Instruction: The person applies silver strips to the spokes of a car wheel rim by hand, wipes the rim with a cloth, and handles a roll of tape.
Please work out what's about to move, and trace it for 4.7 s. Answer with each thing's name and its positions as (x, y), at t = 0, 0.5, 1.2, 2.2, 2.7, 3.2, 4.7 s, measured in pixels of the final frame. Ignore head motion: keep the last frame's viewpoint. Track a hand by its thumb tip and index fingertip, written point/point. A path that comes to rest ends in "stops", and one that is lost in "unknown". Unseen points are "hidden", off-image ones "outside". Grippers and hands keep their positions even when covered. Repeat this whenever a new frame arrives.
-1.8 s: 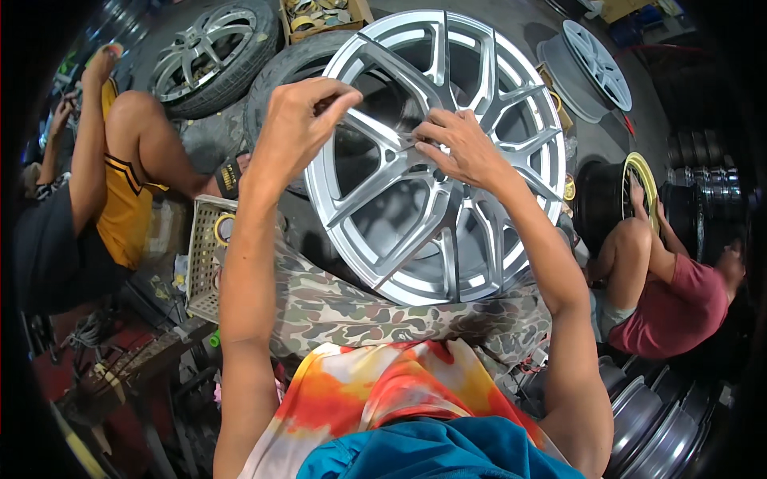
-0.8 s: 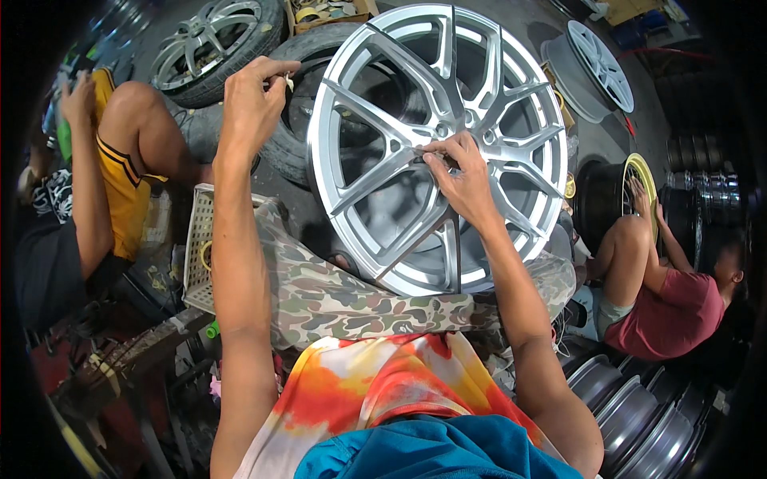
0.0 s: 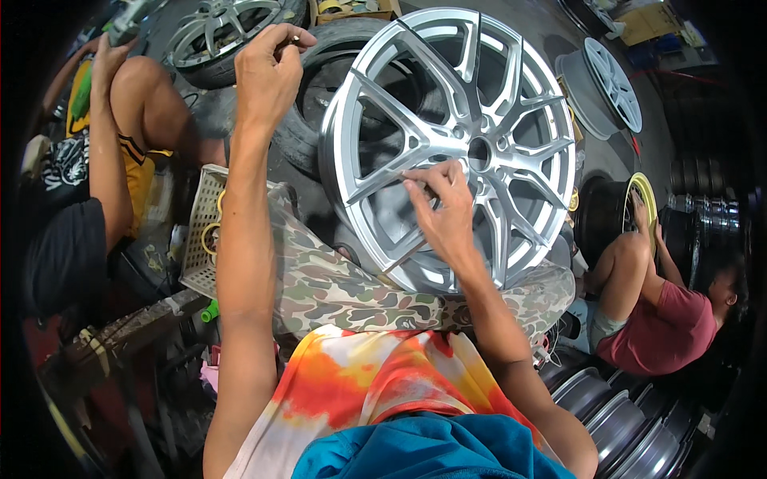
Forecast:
small metal blade: (407, 177) (380, 195) (367, 205) (529, 206) (478, 250) hidden (401, 32)
left hand: (288, 43)/(308, 33) (288, 41)/(302, 34) (298, 40)/(308, 28) (365, 207)/(354, 195) (392, 61)/(367, 48) (352, 14)/(363, 39) (361, 15)/(368, 36)
right hand: (410, 183)/(412, 173) (387, 204)/(387, 193) (376, 215)/(375, 201) (529, 209)/(527, 214) (486, 254)/(481, 261) (469, 87)/(467, 82) (409, 37)/(407, 26)

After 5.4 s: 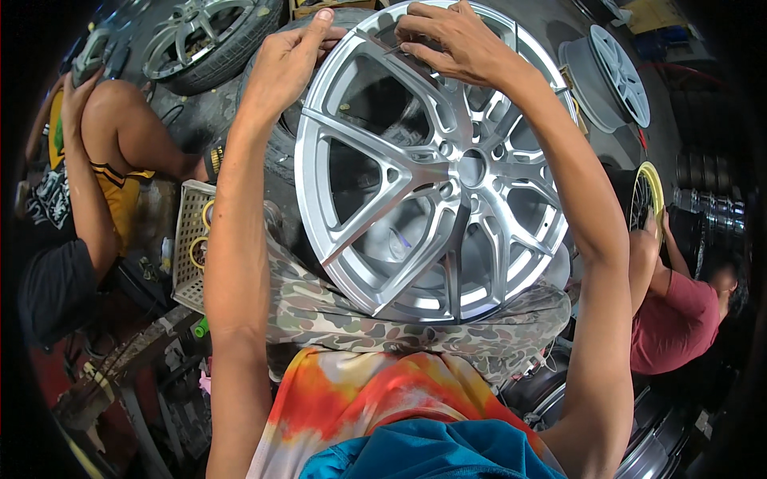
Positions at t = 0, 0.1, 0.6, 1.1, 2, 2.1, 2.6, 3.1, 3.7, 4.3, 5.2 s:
small metal blade: (397, 48) (404, 54) (445, 86) (456, 102) (467, 130) (468, 132) (464, 141) (460, 160) (457, 186) (458, 171) (448, 182)
left hand: (326, 14)/(338, 31) (327, 13)/(339, 31) (330, 11)/(340, 29) (324, 13)/(334, 29) (323, 13)/(333, 29) (325, 14)/(333, 29) (322, 13)/(334, 28) (319, 6)/(326, 13) (460, 173)/(443, 171) (465, 241)/(443, 227) (450, 235)/(432, 220)
right hand: (409, 50)/(407, 38) (415, 53)/(414, 41) (455, 83)/(453, 72) (468, 103)/(463, 90) (475, 132)/(474, 123) (475, 137)/(475, 127) (474, 143)/(469, 135) (464, 163)/(468, 159) (464, 197)/(462, 191) (463, 181)/(466, 169) (448, 189)/(451, 174)

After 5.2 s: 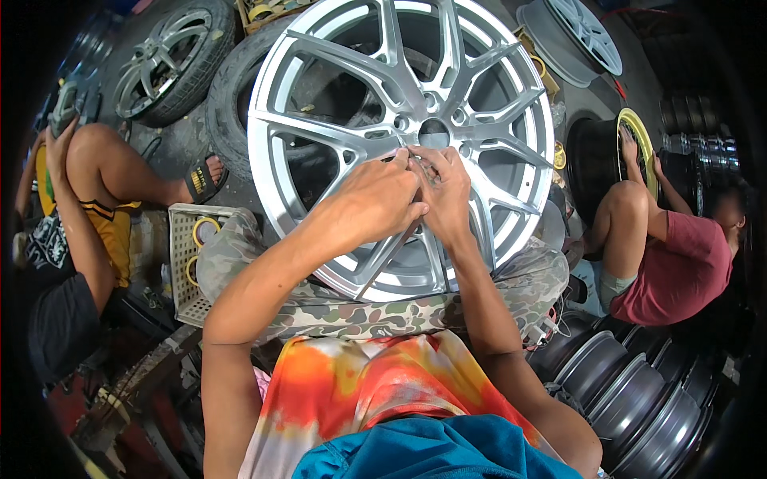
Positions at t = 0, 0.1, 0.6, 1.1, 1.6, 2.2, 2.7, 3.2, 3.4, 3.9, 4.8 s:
small metal blade: (411, 156) (410, 156) (396, 144) (382, 144) (403, 148) (387, 152) (374, 148) (372, 147) (358, 144) (350, 141) (301, 125)
left hand: (419, 207)/(399, 196) (419, 206)/(400, 194) (410, 210)/(400, 192) (397, 213)/(389, 194) (397, 122)/(379, 132) (410, 227)/(382, 214) (394, 228)/(384, 213) (387, 228)/(382, 217) (381, 227)/(372, 213) (374, 223)/(363, 209) (339, 199)/(316, 192)
right hand: (411, 163)/(413, 147) (413, 163)/(413, 147) (408, 165)/(405, 144) (394, 167)/(392, 145) (404, 163)/(403, 145) (395, 180)/(395, 158) (380, 185)/(382, 159) (383, 195)/(379, 158) (365, 182)/(365, 153) (364, 196)/(360, 155) (307, 183)/(313, 133)

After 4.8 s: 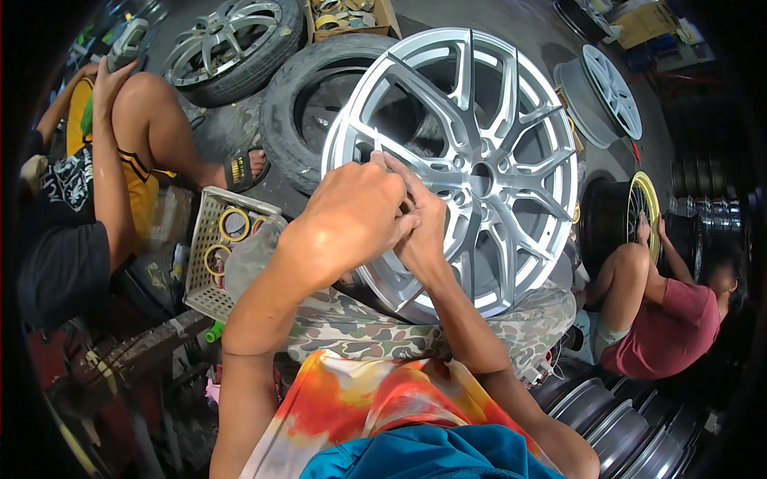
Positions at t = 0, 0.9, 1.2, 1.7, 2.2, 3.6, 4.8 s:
small metal blade: (378, 143) (354, 136) (388, 136) (446, 139) (369, 116) (371, 123) (408, 149)
left hand: (405, 217)/(384, 207) (382, 200)/(363, 192) (382, 157)/(357, 150) (387, 62)/(387, 79) (322, 55)/(327, 76) (329, 59)/(339, 81) (374, 142)/(360, 85)
right hand: (373, 198)/(385, 152) (358, 192)/(361, 145) (378, 177)/(384, 140) (467, 154)/(452, 141) (382, 117)/(381, 108) (382, 119)/(379, 109) (421, 154)/(418, 145)

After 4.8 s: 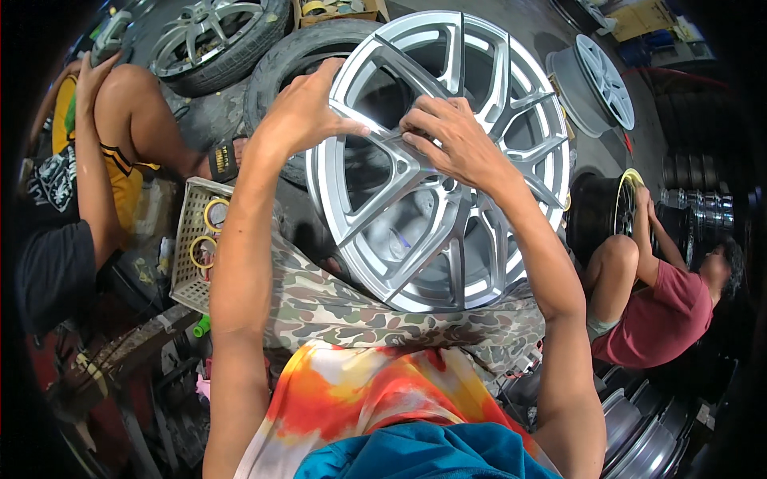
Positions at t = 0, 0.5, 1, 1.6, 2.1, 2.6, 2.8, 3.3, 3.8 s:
small metal blade: (398, 133) (427, 152) (432, 170) (428, 174) (420, 186) (399, 207) (372, 229) (375, 231) (362, 241)
left hand: (363, 126)/(350, 67) (376, 117)/(345, 60) (375, 117)/(346, 59) (371, 110)/(345, 60) (374, 109)/(347, 61) (370, 107)/(342, 61) (371, 108)/(339, 60) stops
right hand: (411, 138)/(408, 129) (439, 160)/(437, 150) (439, 173)/(443, 166) (434, 177)/(438, 168) (420, 191)/(424, 184) (402, 216)/(404, 207) (382, 236)/(384, 227) (380, 241)/(382, 230) (372, 249)/(372, 238)

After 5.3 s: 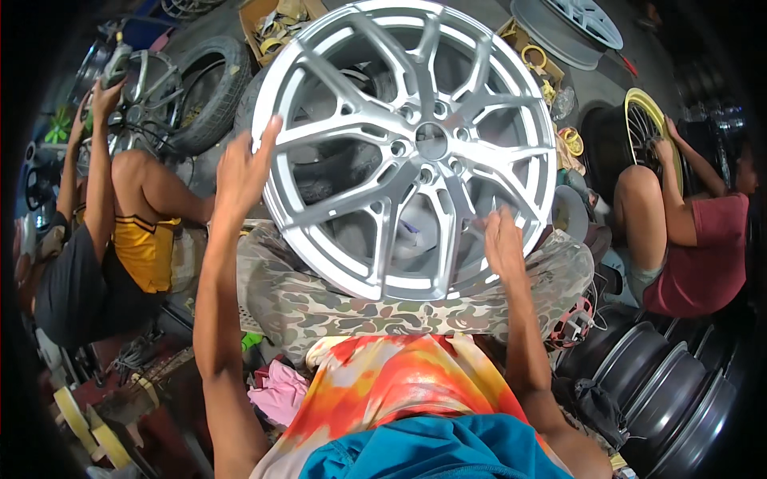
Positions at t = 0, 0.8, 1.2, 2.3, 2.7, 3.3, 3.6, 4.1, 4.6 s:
silver alloy wheel rim: (405, 146) (397, 140) (392, 138) (389, 141) (388, 140) (393, 140) (396, 140) stops
small metal blade: (494, 205) (312, 70) (292, 71) (295, 74) (340, 76) (359, 80) (378, 84) (394, 90) (399, 97)
left hand: (276, 119)/(263, 144) (248, 83)/(277, 92) stops
right hand: (493, 210)/(493, 217) (324, 64)/(322, 59) (294, 65)/(296, 55) (309, 72)/(307, 63) (349, 70)/(340, 64) (373, 74)/(358, 67) (391, 79)/(377, 72) (407, 88)/(395, 79) (408, 94)/(404, 87)

